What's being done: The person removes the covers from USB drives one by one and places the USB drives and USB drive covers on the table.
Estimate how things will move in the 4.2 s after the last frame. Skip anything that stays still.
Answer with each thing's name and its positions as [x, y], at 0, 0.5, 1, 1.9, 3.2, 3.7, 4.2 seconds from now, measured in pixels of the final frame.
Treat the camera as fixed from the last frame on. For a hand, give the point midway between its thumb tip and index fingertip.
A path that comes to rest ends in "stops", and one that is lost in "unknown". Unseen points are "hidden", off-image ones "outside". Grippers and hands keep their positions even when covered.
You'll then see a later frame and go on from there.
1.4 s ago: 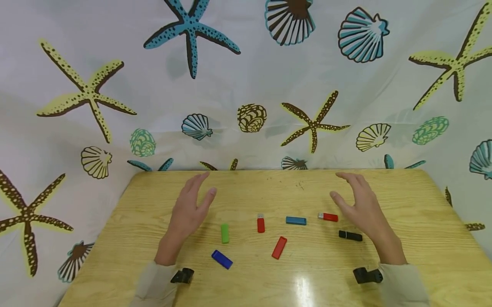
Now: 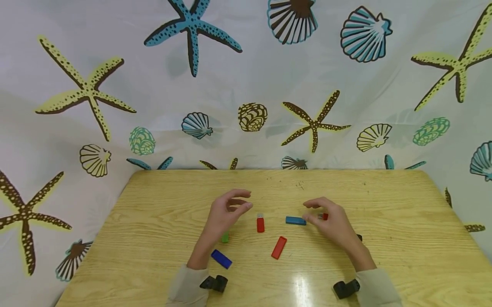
light blue USB drive: [298, 221] [298, 221] [298, 221] [296, 216] [293, 211] stops
light blue USB cover: [288, 220] [288, 220] [289, 220] [286, 215] [281, 210] stops
left hand: [238, 194] [247, 198] [257, 204] [269, 208] [269, 205] stops
right hand: [286, 204] [280, 211] [280, 215] [278, 211] [275, 206] stops

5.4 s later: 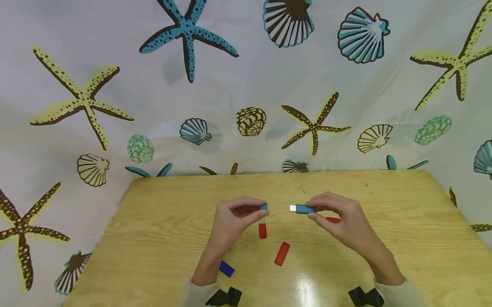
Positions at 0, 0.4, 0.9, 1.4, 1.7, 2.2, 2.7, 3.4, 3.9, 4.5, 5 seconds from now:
light blue USB drive: [303, 209] [309, 205] [308, 203] [307, 195] [305, 190] [300, 185] [295, 181] [288, 185] [286, 188] stops
light blue USB cover: [264, 208] [255, 203] [252, 205] [255, 197] [258, 192] [264, 185] [266, 182] [266, 185] stops
left hand: [253, 203] [243, 199] [242, 199] [242, 192] [246, 188] [251, 181] [253, 178] [254, 182] stops
right hand: [288, 206] [294, 202] [294, 199] [292, 191] [289, 187] [285, 182] [281, 178] [275, 181] [272, 183] [273, 183] [275, 178]

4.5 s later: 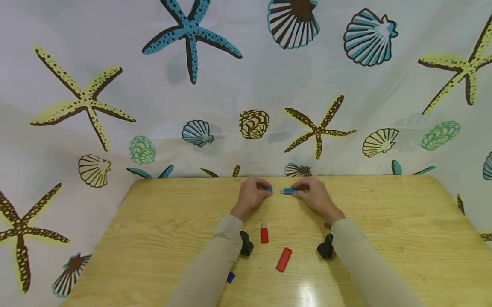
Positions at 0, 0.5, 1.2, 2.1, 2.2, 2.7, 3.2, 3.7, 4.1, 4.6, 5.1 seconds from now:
red USB drive: [334, 227] [334, 227] [334, 227] [334, 227] [334, 227] [334, 227] [334, 227] [335, 228] [335, 230] [330, 224] [321, 226]
clear USB cover: [326, 225] [326, 225] [326, 225] [326, 225] [326, 225] [326, 225] [326, 225] [326, 225] [326, 227] [321, 222] [312, 224]
left hand: [256, 186] [254, 186] [250, 186] [253, 196] [252, 197] [254, 200] [259, 204] [267, 209] [272, 212] [279, 217] [284, 220]
right hand: [275, 186] [278, 181] [288, 181] [298, 193] [299, 195] [305, 205] [310, 215] [314, 221] [314, 222] [311, 217] [302, 220]

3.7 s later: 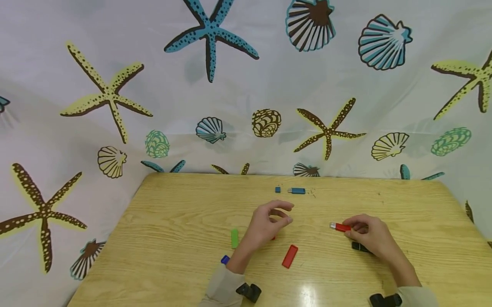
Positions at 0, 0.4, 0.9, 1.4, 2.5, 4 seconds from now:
red USB drive: [342, 228] [342, 229] [338, 223] [330, 224] [315, 228] [325, 217]
clear USB cover: [333, 225] [333, 226] [328, 221] [320, 223] [305, 227] [285, 212]
left hand: [275, 206] [280, 210] [287, 215] [292, 217] [291, 219] [272, 205]
right hand: [321, 221] [321, 221] [318, 217] [310, 218] [298, 221] [307, 211]

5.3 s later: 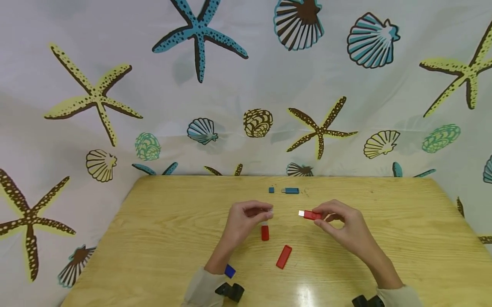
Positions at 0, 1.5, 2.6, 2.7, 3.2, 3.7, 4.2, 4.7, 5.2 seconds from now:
red USB drive: [311, 215] [300, 202] [294, 200] stops
clear USB cover: [270, 211] [267, 201] [270, 200] stops
left hand: [257, 205] [255, 195] [257, 194] [258, 194] [258, 194] [258, 193] [257, 193] [254, 199] [250, 207]
right hand: [294, 210] [285, 197] [279, 194] [279, 194] [278, 194] [278, 194] [280, 194] [282, 195] [279, 200]

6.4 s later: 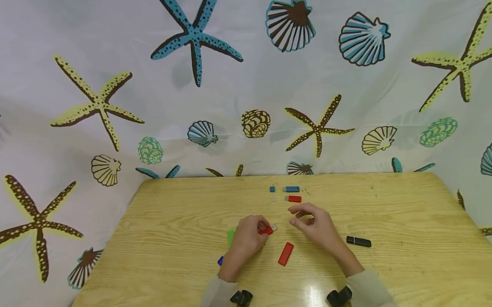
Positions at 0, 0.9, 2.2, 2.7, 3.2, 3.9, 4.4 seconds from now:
red USB drive with clear cover: [268, 230] [279, 224] [284, 228] [282, 224] [283, 224] [285, 222] [287, 219]
left hand: [254, 223] [263, 218] [268, 214] [265, 211] stops

